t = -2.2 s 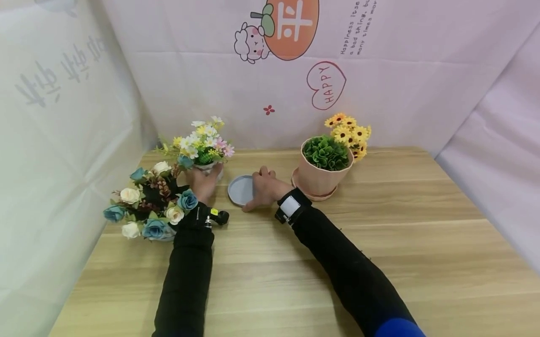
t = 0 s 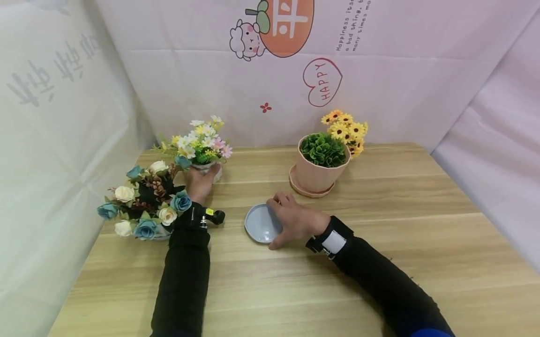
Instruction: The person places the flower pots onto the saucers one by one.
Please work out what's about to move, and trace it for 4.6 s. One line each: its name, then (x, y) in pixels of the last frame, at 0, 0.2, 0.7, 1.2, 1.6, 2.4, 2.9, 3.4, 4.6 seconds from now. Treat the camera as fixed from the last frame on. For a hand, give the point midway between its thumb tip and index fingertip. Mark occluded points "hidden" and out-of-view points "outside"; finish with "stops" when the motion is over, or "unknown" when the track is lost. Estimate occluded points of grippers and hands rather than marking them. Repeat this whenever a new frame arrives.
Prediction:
small pot of white, yellow and pink daisies: (201, 149) (202, 150) (205, 151) (211, 157) (212, 157) (223, 160) (233, 167) (237, 173) hidden
left hand: (212, 160) (212, 160) (215, 162) (219, 163) (222, 161) (234, 164) (242, 171) (242, 181) unknown

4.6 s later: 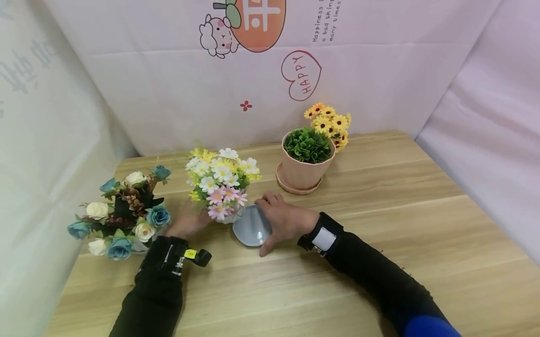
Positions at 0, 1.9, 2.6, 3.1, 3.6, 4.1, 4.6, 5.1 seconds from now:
small gray saucer: (252, 226) hidden (255, 230) (248, 210) (243, 195) (242, 185) (240, 180) (240, 178)
small pot of white, yellow and pink daisies: hidden (255, 207) (253, 199) (247, 178) (242, 163) (240, 154) (238, 148) (237, 146)
right hand: (261, 227) (261, 228) (259, 216) (256, 201) (259, 190) (260, 183) (258, 174) (258, 174)

